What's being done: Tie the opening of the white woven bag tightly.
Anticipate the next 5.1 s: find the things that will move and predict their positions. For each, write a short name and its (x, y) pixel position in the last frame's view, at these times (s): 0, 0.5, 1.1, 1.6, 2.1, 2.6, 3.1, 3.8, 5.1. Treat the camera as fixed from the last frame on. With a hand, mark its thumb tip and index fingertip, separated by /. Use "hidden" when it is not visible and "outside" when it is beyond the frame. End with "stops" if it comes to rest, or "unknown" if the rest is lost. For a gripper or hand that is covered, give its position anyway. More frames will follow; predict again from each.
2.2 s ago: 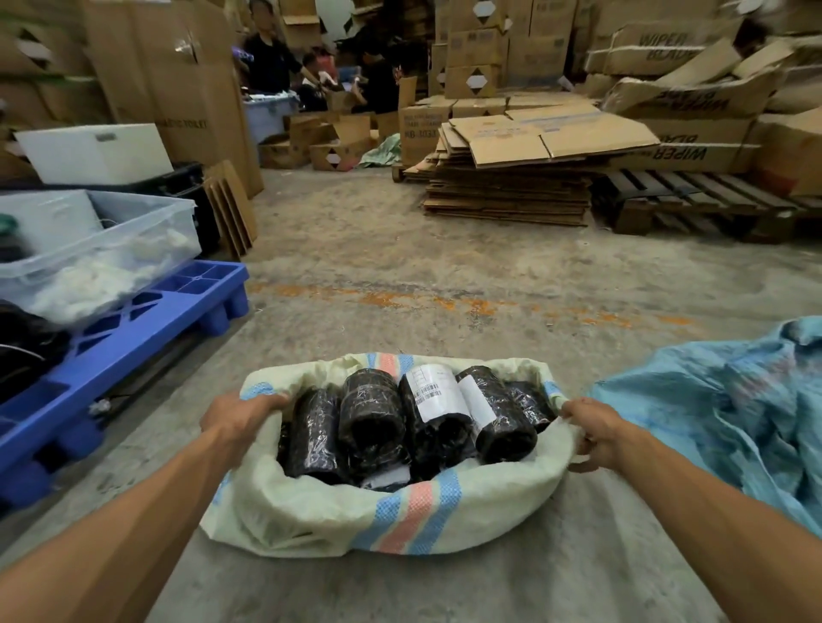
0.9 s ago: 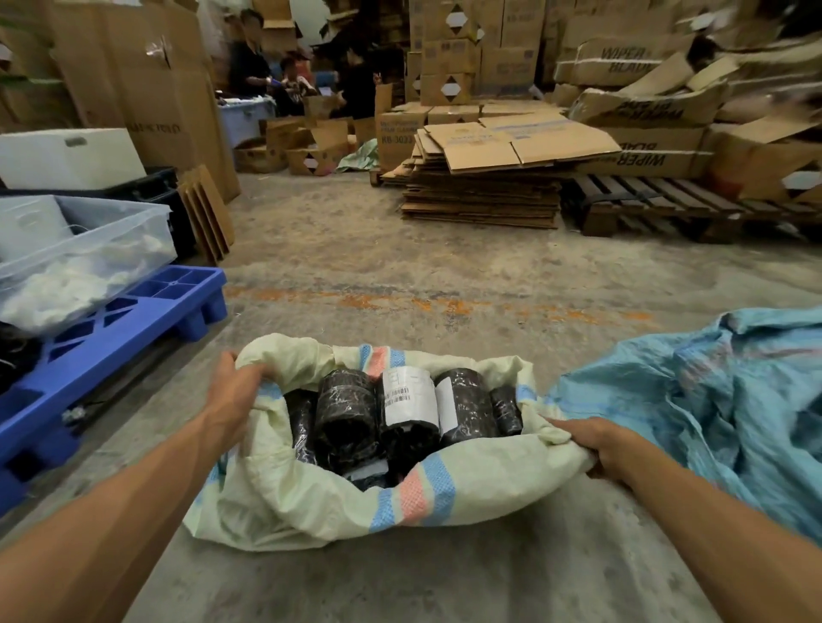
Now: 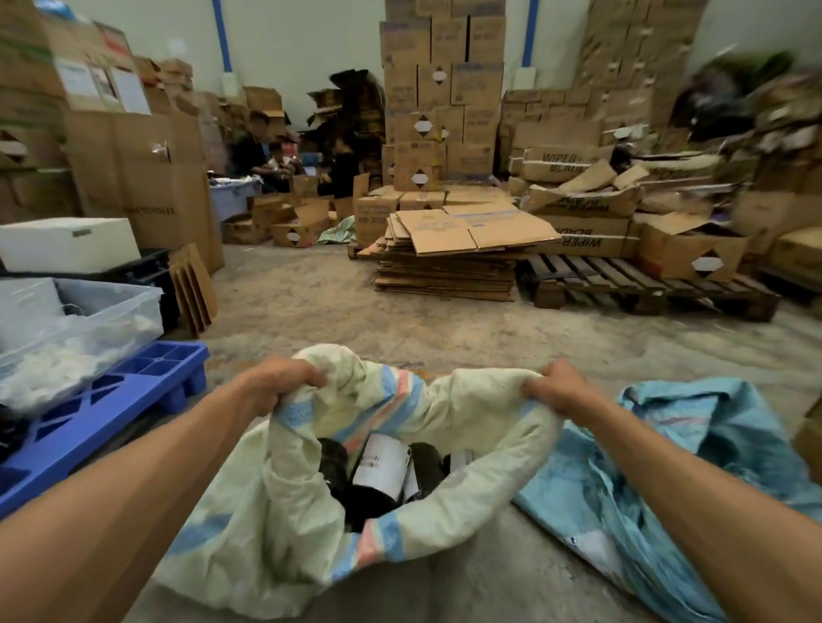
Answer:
white woven bag with blue and pink stripes: (347, 495) (367, 442) (522, 475) (596, 505) (605, 471) (604, 434) (615, 381) (604, 371) (622, 351)
left hand: (329, 387)/(314, 384) (288, 275)/(280, 252) (379, 245)/(355, 249) (500, 285)/(506, 296) (445, 265)/(409, 263) (425, 245)/(422, 233) (473, 186)/(463, 195) (487, 110)/(461, 149) (676, 120)/(654, 136)
right hand: (523, 392)/(528, 393) (559, 277)/(551, 260) (778, 319)/(756, 317) (748, 404)/(731, 396) outside outside outside outside outside

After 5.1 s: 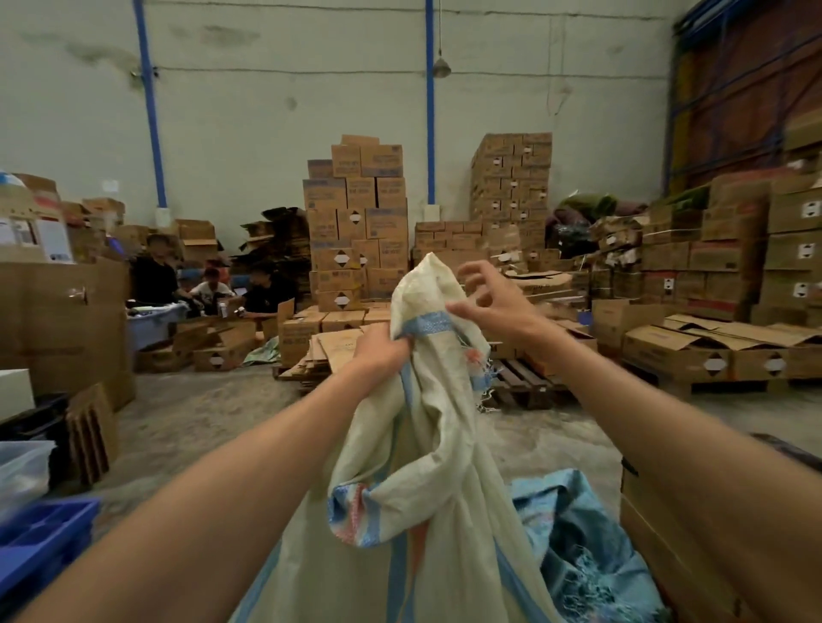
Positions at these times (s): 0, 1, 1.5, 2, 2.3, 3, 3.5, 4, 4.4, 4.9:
white woven bag with blue and pink stripes: (405, 475) (375, 529) (394, 514) (382, 493) (399, 491) (412, 441) (407, 472) (403, 548) (394, 561) (350, 607)
left hand: (414, 333)/(411, 337) (392, 346)/(372, 327) (378, 333)/(380, 330) (385, 262)/(402, 270) (415, 360)/(384, 296) (403, 213)/(428, 198) (425, 438)/(416, 410) (409, 451)/(408, 446) (393, 430)/(391, 415) (366, 423)/(377, 417)
right hand: (444, 307)/(455, 276) (442, 350)/(430, 356) (442, 300)/(490, 278) (402, 326)/(404, 329) (455, 284)/(458, 303) (400, 256)/(397, 271) (421, 250)/(408, 254) (436, 381)/(455, 376) (414, 519)/(413, 516) (390, 504)/(386, 501)

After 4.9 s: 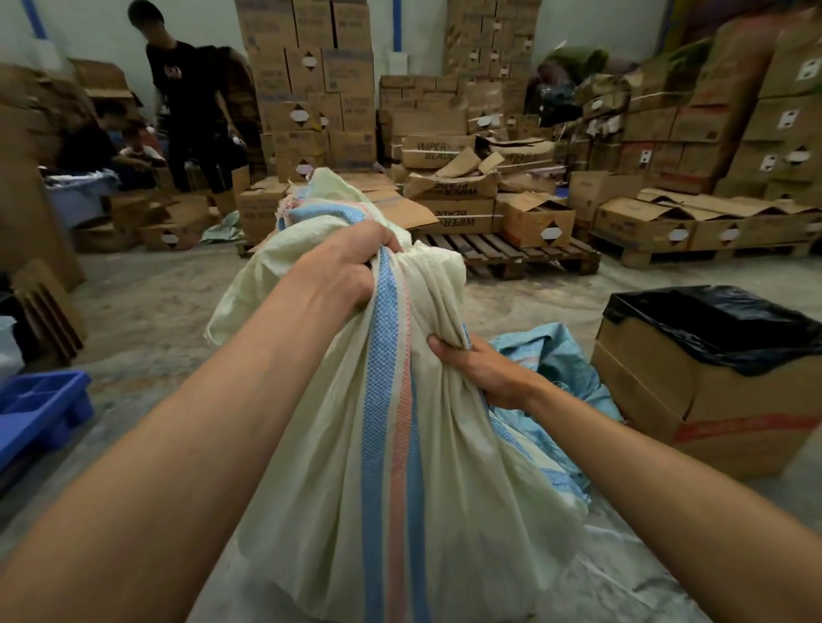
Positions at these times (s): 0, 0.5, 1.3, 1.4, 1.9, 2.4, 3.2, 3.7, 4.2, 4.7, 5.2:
white woven bag with blue and pink stripes: (398, 424) (405, 469) (434, 532) (442, 546) (453, 566) (458, 570) (465, 574) (453, 569) stops
thin pale plastic tie string: hidden hidden hidden hidden hidden (613, 527) (575, 428) (505, 472) (468, 480) (483, 480) (501, 439)
left hand: (400, 261)/(412, 255) (420, 328)/(428, 331) (463, 502)/(435, 439) (482, 501)/(454, 452) (470, 505)/(467, 491) (488, 499)/(465, 473) (491, 501)/(467, 471) (463, 471)/(437, 458) (468, 477)/(447, 456) (456, 474)/(375, 459) (443, 429)/(433, 449)
right hand: (427, 339)/(421, 338) (431, 415)/(430, 394) (433, 391)/(414, 402) (434, 396)/(418, 406) (545, 459)/(539, 460) (609, 539)/(600, 529) (587, 433)/(586, 435) (516, 472)/(519, 470) (458, 483)/(449, 466) (475, 466)/(481, 469) (472, 430)/(465, 436)

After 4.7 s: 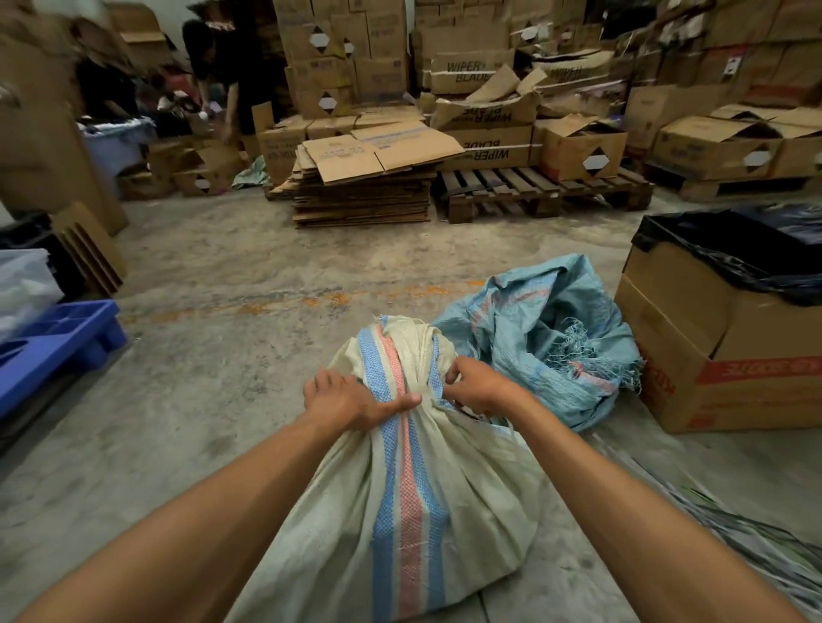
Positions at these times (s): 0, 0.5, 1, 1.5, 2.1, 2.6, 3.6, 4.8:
white woven bag with blue and pink stripes: (401, 488) (366, 500) stops
thin pale plastic tie string: (452, 406) (456, 357) (339, 322) (388, 310) (401, 333) (384, 340) (390, 358) (395, 380)
left hand: (419, 396)/(347, 382) (388, 342)/(373, 361) (357, 291)/(374, 312) (381, 319)/(377, 304) (393, 335)/(382, 320) (379, 330)/(373, 328) (360, 335)/(388, 344) (322, 342)/(308, 359)
right hand: (445, 391)/(451, 395) (427, 347)/(421, 354) (418, 319)/(410, 331) (401, 308)/(394, 302) (407, 325)/(427, 315) (392, 341)/(388, 346) (394, 362)/(389, 371) (449, 349)/(451, 344)

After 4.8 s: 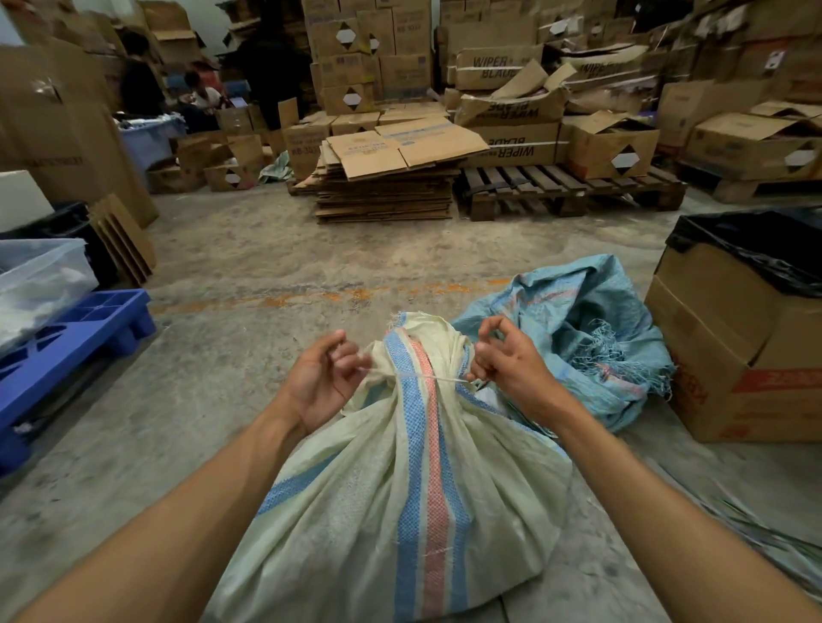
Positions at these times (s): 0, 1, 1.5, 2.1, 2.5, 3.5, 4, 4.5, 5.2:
thin pale plastic tie string: (424, 376) (430, 405) (431, 384) (424, 402) stops
left hand: (352, 335)/(339, 352) (410, 408)/(409, 408) (409, 371)/(427, 381) (407, 367)/(412, 391) (424, 372)/(434, 384) (422, 399)/(419, 393) (430, 401)/(419, 394) (422, 396)/(410, 397) (426, 399)/(424, 395)
right hand: (479, 347)/(482, 342) (459, 405)/(465, 412) (452, 368)/(444, 383) (444, 390)/(441, 394) (444, 387)/(440, 386) (436, 404)/(431, 386) (438, 389)/(450, 393) (435, 403)/(429, 399) (429, 393)/(431, 409)

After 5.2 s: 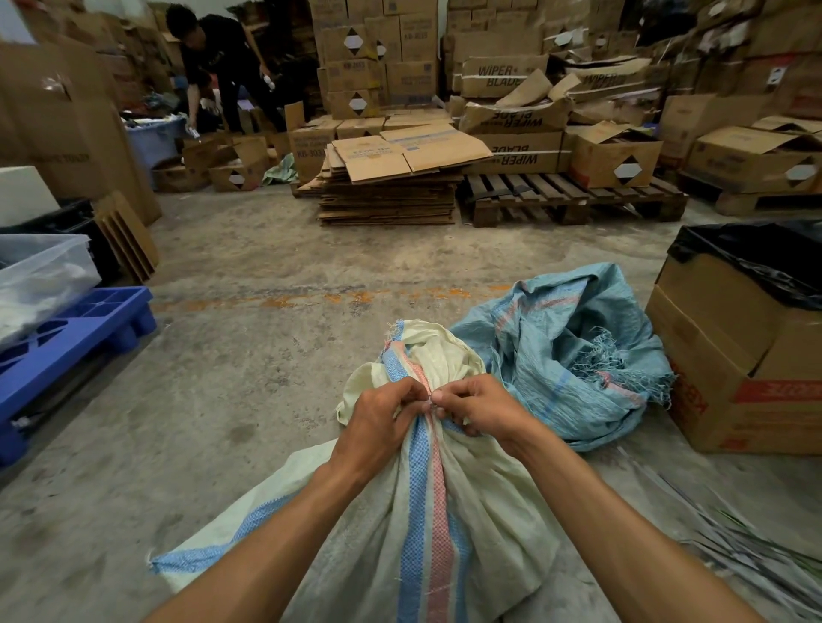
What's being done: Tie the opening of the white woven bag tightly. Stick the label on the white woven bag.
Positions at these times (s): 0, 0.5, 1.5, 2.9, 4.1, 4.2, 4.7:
white woven bag with blue and pink stripes: (414, 495) (414, 495) (384, 456) (317, 405) stops
thin pale plastic tie string: (430, 403) (424, 410) (384, 337) stops
left hand: (427, 401)/(426, 397) (386, 413)/(389, 414) (359, 376)/(371, 352) (375, 385)/(379, 364) (513, 395)/(517, 389) (511, 392)/(512, 388) (504, 403)/(508, 392)
right hand: (430, 396)/(432, 412) (461, 403)/(462, 411) (448, 365)/(426, 354) (427, 360)/(417, 322) (550, 389)/(562, 368) (533, 400)/(550, 362) (530, 392)/(518, 389)

